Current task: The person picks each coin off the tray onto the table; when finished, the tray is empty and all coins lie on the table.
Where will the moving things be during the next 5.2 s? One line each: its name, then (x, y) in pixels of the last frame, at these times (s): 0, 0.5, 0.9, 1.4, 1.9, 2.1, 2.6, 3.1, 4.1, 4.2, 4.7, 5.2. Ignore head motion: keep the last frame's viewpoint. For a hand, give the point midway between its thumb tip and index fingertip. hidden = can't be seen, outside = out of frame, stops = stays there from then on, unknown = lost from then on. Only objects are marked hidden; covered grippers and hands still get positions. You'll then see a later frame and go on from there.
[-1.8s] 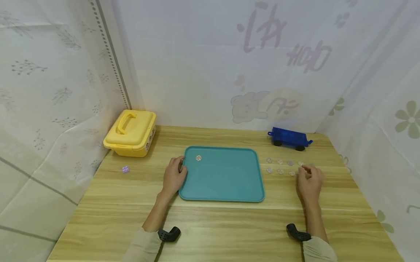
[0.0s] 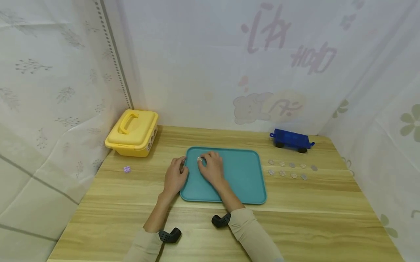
small silver coin: (199, 159) (201, 160) (218, 159) (240, 159) (264, 158) (291, 166) (303, 172) (313, 178) stops
right hand: (195, 159) (195, 161) (193, 160) (197, 161) (258, 157) (286, 165) (314, 175) (313, 177) (267, 180) (262, 178) (258, 175) (259, 173)

